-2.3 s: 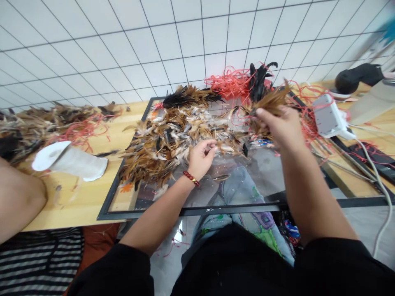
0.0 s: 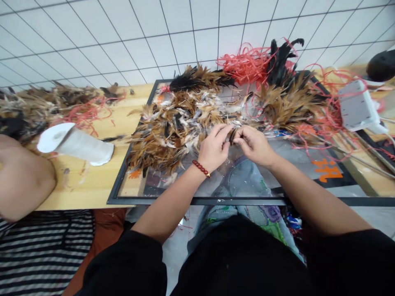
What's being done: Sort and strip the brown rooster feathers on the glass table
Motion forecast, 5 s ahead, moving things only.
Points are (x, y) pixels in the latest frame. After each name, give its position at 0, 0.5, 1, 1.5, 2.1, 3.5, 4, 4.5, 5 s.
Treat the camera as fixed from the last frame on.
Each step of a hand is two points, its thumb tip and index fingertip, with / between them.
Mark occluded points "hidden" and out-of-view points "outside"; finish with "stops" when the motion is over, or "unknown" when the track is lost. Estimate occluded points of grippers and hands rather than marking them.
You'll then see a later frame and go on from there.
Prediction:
small bunch of dark and brown feathers: (232, 135) (232, 135) (230, 134) (232, 136) (220, 132) (230, 138) (228, 131) (231, 130) (231, 137)
left hand: (226, 144)/(235, 128) (235, 139)/(231, 132) (234, 137)/(227, 140) (231, 143)/(232, 133) (224, 133)/(224, 138) (233, 138)/(231, 142) (229, 133)/(224, 138) (226, 133)/(225, 138) (232, 145)/(232, 144)
right hand: (232, 139)/(238, 144) (234, 140)/(235, 144) (233, 139)/(235, 144) (238, 136)/(238, 140) (253, 128)/(249, 128) (235, 136)/(233, 139) (232, 143)/(233, 132) (236, 136)/(236, 133) (234, 134)/(235, 138)

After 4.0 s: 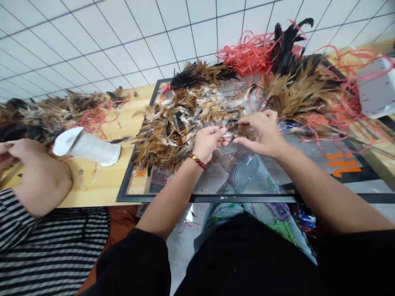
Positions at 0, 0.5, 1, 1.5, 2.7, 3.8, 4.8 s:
small bunch of dark and brown feathers: (230, 125) (232, 124) (232, 131) (221, 119) (232, 127) (220, 114) (226, 117)
left hand: (231, 127)/(226, 133) (228, 128)/(226, 133) (234, 140)/(234, 138) (225, 122)/(224, 127) (232, 132)/(232, 135) (225, 121)/(224, 125) (234, 128)/(231, 134)
right hand: (233, 137)/(235, 126) (238, 129)/(238, 127) (235, 128)/(238, 132) (248, 115)/(249, 118) (239, 121)/(240, 126) (237, 132)/(235, 132) (231, 134)/(232, 130)

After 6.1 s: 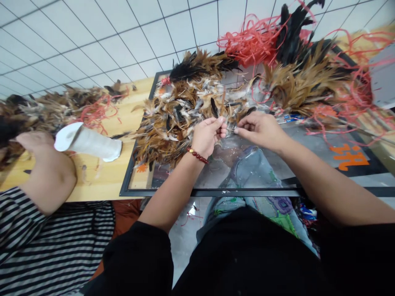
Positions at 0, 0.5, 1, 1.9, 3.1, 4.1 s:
small bunch of dark and brown feathers: (215, 109) (220, 111) (230, 118) (223, 113) (215, 110) (230, 115)
curved dark brown feather: hidden hidden hidden hidden (263, 107) (250, 106)
left hand: (227, 115)/(224, 121) (230, 119)/(227, 125) (235, 128)/(232, 134) (234, 121)/(230, 127) (229, 117)/(227, 122) (240, 127)/(239, 135)
right hand: (237, 130)/(239, 130) (241, 122)/(238, 124) (247, 118)/(241, 117) (242, 120)/(239, 125) (243, 111)/(247, 112) (237, 122)/(242, 126)

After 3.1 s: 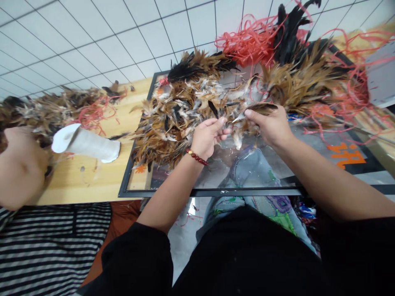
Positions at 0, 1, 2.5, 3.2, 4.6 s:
small bunch of dark and brown feathers: (214, 110) (228, 116) (240, 112) (217, 114) (237, 113)
curved dark brown feather: (260, 107) (247, 106) (256, 108) hidden hidden
left hand: (227, 117)/(225, 122) (239, 127)/(237, 135) (238, 126)/(238, 126) (229, 117)/(233, 119) (237, 129)/(237, 134)
right hand: (241, 111)/(245, 112) (235, 122)/(240, 126) (234, 120)/(239, 120) (227, 126)/(233, 130) (234, 124)/(238, 126)

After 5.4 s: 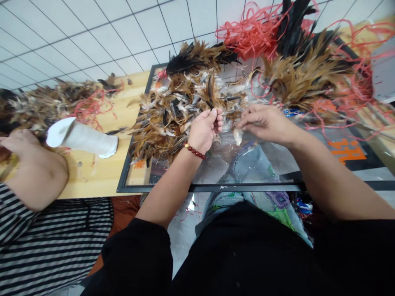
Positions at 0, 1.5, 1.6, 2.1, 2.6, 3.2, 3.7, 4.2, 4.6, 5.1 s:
small bunch of dark and brown feathers: (210, 95) (229, 104) (230, 105) (242, 112) (218, 95) (215, 94) (226, 101) (221, 96) (215, 96) (222, 103)
left hand: (219, 108)/(223, 111) (234, 120)/(235, 125) (234, 121)/(235, 126) (238, 129)/(238, 137) (223, 110)/(224, 115) (220, 112)/(223, 115) (230, 115)/(230, 120) (231, 111)/(228, 119) (225, 110)/(224, 115) (228, 118)/(230, 122)
right hand: (239, 128)/(236, 131) (249, 144)/(248, 149) (248, 133)/(244, 137) (242, 128)/(240, 130) (255, 109)/(247, 108) (253, 97)/(260, 104) (227, 114)/(233, 115) (255, 97)/(258, 97) (242, 117)/(235, 118) (240, 118)/(232, 121)

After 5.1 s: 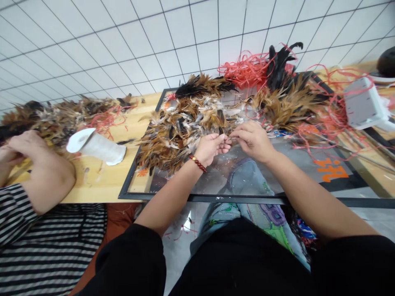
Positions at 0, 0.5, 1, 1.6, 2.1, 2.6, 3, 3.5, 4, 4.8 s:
small bunch of dark and brown feathers: (221, 123) (230, 125) (243, 125) (206, 115) (204, 115) (216, 120) (214, 122) (209, 115) (207, 115) (213, 119)
left hand: (226, 135)/(228, 139) (230, 140)/(230, 146) (238, 144)/(238, 148) (212, 122)/(214, 124) (214, 126)/(216, 127) (223, 132)/(224, 134) (219, 129)/(222, 132) (217, 127)/(220, 129) (212, 123)/(215, 124) (223, 128)/(222, 132)
right hand: (236, 135)/(229, 138) (237, 132)/(233, 129) (231, 136)/(236, 138) (239, 133)/(235, 133) (233, 127)/(227, 127) (233, 129)/(226, 131) (222, 136)/(220, 122) (226, 129)/(226, 122) (218, 139)/(219, 142) (226, 131)/(226, 136)

